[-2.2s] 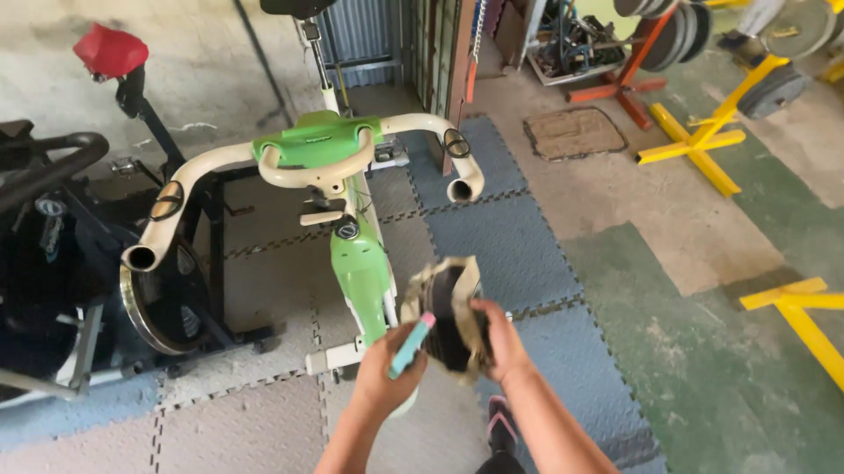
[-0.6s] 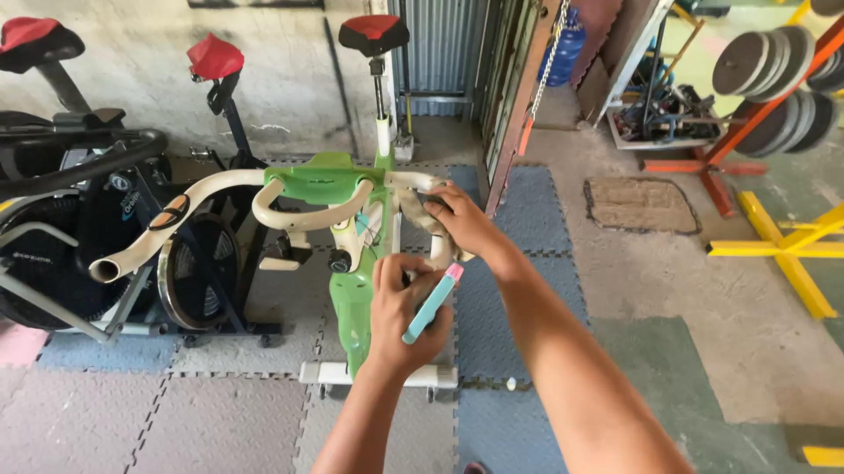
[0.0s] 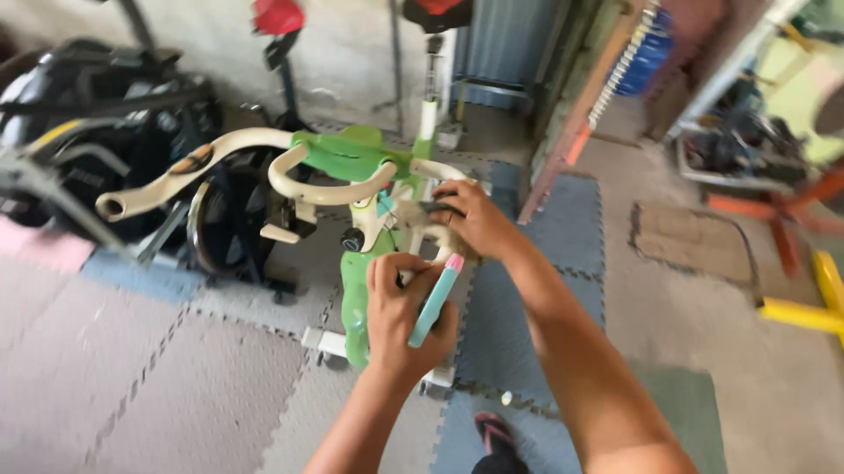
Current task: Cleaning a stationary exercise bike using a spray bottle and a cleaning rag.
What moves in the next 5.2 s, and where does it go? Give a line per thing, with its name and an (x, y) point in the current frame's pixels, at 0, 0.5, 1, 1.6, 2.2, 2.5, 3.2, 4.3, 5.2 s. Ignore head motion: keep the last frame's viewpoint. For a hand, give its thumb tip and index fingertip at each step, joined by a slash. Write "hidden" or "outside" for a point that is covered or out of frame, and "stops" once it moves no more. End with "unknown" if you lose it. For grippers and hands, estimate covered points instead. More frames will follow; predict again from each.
light blue spray bottle with pink nozzle: (433, 311) (492, 286) (504, 268) (499, 276) (507, 289) (502, 309) (547, 290) (544, 225) (468, 189)
beige and dark gray cleaning rag: (429, 216) (446, 176) (457, 182) (479, 164) (518, 213) (468, 239) (530, 228) (529, 197) (417, 173)
left hand: (440, 305)/(446, 268) (501, 280)/(508, 251) (506, 258)/(510, 231) (505, 264)/(504, 238) (511, 277)/(510, 240) (508, 302)/(501, 267) (551, 282)/(538, 267) (550, 220)/(537, 208) (467, 186)/(451, 180)
right hand: (437, 219)/(433, 202) (457, 187)/(444, 180) (462, 197)/(456, 192) (489, 156)/(466, 171) (535, 198)/(512, 194) (469, 228)/(451, 229) (544, 241)/(531, 235) (536, 185)/(527, 193) (414, 157)/(408, 178)

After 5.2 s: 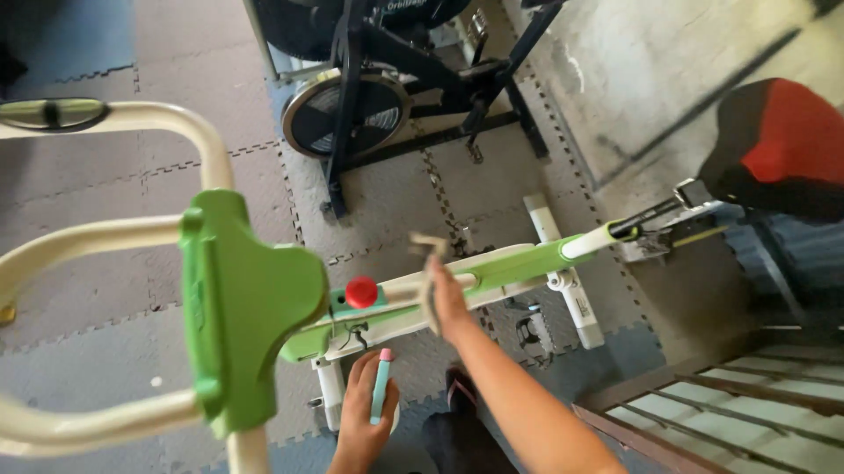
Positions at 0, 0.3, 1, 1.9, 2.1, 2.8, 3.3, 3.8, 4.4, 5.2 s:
light blue spray bottle with pink nozzle: (380, 392) (395, 367) (449, 305) (451, 316) (452, 317) (458, 335) (477, 293) (452, 290) (443, 288) (437, 272)
beige and dark gray cleaning rag: (429, 276) (390, 283) (555, 222) (533, 246) (470, 277) (475, 304) (531, 231) (447, 262) (464, 263) (419, 269)
left hand: (391, 385)/(385, 356) (403, 354)/(395, 329) (457, 303)/(452, 277) (457, 315)/(456, 287) (461, 317)/(456, 293) (463, 340)/(459, 312) (482, 290)/(473, 264) (458, 283)/(445, 262) (447, 282)/(433, 264) (438, 268)/(421, 259)
right hand: (439, 262)/(425, 266) (391, 297)/(383, 274) (549, 249)/(539, 228) (522, 265)/(515, 251) (468, 283)/(466, 283) (502, 288)/(481, 297) (520, 243)/(522, 243) (438, 278)/(437, 284) (477, 266)/(467, 269) (437, 267)/(428, 269)

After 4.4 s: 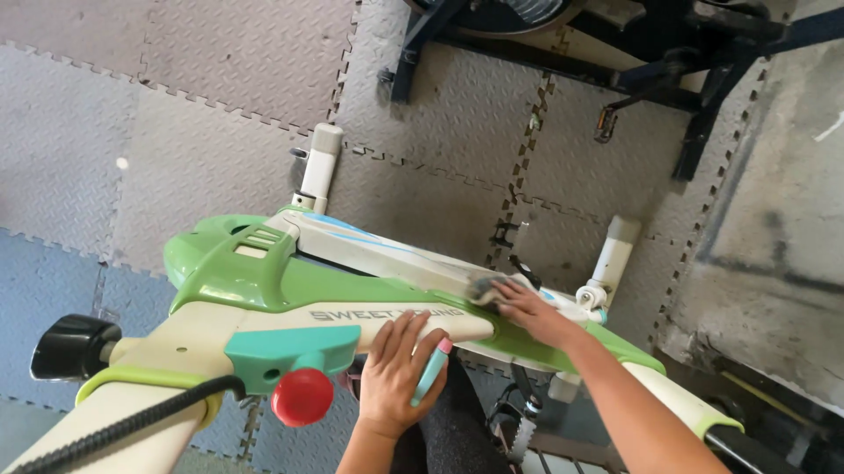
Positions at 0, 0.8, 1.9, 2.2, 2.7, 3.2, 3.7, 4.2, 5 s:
light blue spray bottle with pink nozzle: (430, 373) (439, 336) (437, 364) (403, 439) outside outside (355, 467) (292, 436) (395, 456)
beige and dark gray cleaning rag: (491, 290) (437, 257) (523, 283) (604, 311) (371, 395) (438, 433) (561, 342) (425, 318) (547, 361)
left hand: (441, 363)/(439, 329) (445, 329)/(433, 299) (444, 367)/(440, 323) (418, 436)/(418, 401) outside/(335, 468) outside (363, 468)/(377, 431) (301, 435)/(317, 403) (400, 461)/(418, 432)
right hand: (502, 310)/(489, 294) (456, 275)/(447, 261) (531, 299)/(529, 285) (561, 313)/(571, 302) (395, 393)/(385, 400) (467, 430)/(455, 415) (516, 338)/(539, 325) (393, 314)/(414, 302) (519, 362)/(529, 350)

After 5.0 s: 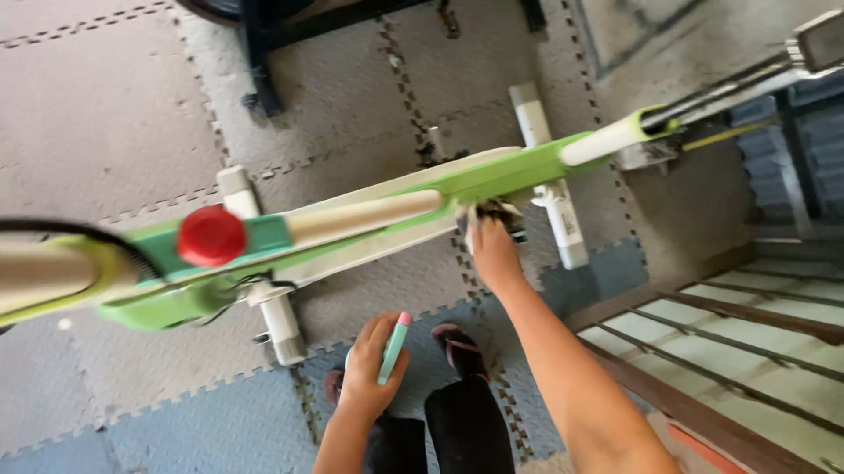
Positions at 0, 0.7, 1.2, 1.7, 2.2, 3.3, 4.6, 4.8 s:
light blue spray bottle with pink nozzle: (392, 352) (451, 321) (454, 336) (406, 412) outside outside (230, 417) (241, 402)
beige and dark gray cleaning rag: (492, 219) (490, 176) (513, 164) (408, 324) outside (99, 246) (192, 265) (202, 256)
left hand: (400, 355)/(399, 319) (461, 321)/(454, 288) (464, 333)/(457, 298) (414, 411)/(399, 377) outside outside (236, 408)/(208, 404) (246, 395)/(223, 389)
right hand: (470, 233)/(475, 222) (478, 192)/(482, 174) (508, 163)/(516, 145) (427, 296)/(407, 312) outside/(316, 473) (142, 285)/(82, 286) (216, 288)/(182, 281) (217, 280)/(193, 270)

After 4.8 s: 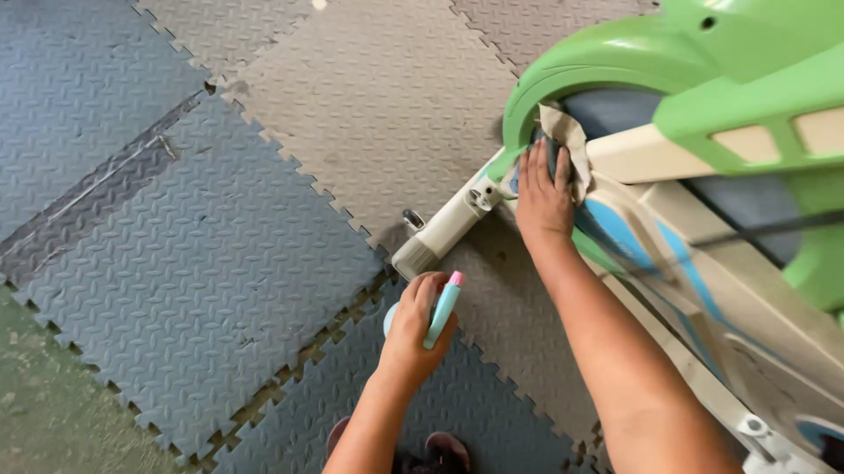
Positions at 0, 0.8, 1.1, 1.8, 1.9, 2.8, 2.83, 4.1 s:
light blue spray bottle with pink nozzle: (439, 315) (430, 299) (425, 298) (419, 307) (404, 306) outside outside hidden
beige and dark gray cleaning rag: (561, 147) (478, 206) (460, 249) (430, 261) (431, 278) outside outside hidden
left hand: (452, 315)/(447, 277) (438, 301)/(437, 263) (435, 302)/(434, 266) (428, 311)/(429, 278) (414, 316)/(412, 280) outside outside unknown
right hand: (527, 180)/(529, 145) (471, 206)/(477, 203) (454, 285)/(457, 260) (435, 290)/(439, 269) (448, 284)/(440, 287) outside outside unknown

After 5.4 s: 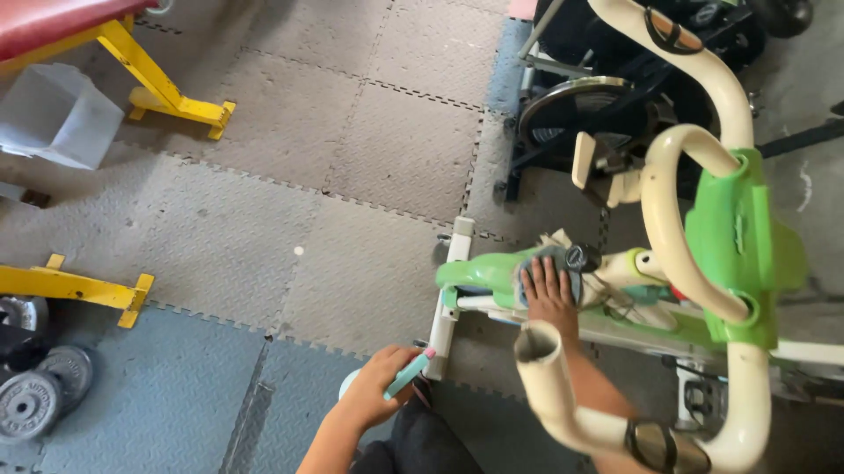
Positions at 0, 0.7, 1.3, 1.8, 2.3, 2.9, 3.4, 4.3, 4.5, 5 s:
light blue spray bottle with pink nozzle: (402, 378) (413, 351) (371, 337) (308, 306) (318, 276) (382, 228) (376, 219) (376, 185) (372, 178) (379, 179)
beige and dark gray cleaning rag: (546, 270) (513, 256) (397, 306) (337, 274) (392, 278) (520, 244) (427, 228) (532, 250) (512, 261) (475, 268)
left hand: (407, 390)/(422, 356) (415, 362)/(430, 333) (373, 351)/(379, 320) (301, 317)/(307, 299) (310, 288)/(340, 267) (380, 239)/(405, 222) (375, 229)/(393, 214) (374, 192)/(396, 183) (371, 185)/(394, 176) (378, 186)/(398, 177)
right hand: (528, 289)/(517, 262) (507, 287)/(501, 264) (419, 292)/(400, 299) (361, 279)/(346, 269) (423, 277)/(403, 265) (495, 255)/(508, 236) (444, 229)/(433, 233) (501, 252)/(514, 244) (485, 256)/(499, 259) (449, 268)/(453, 274)

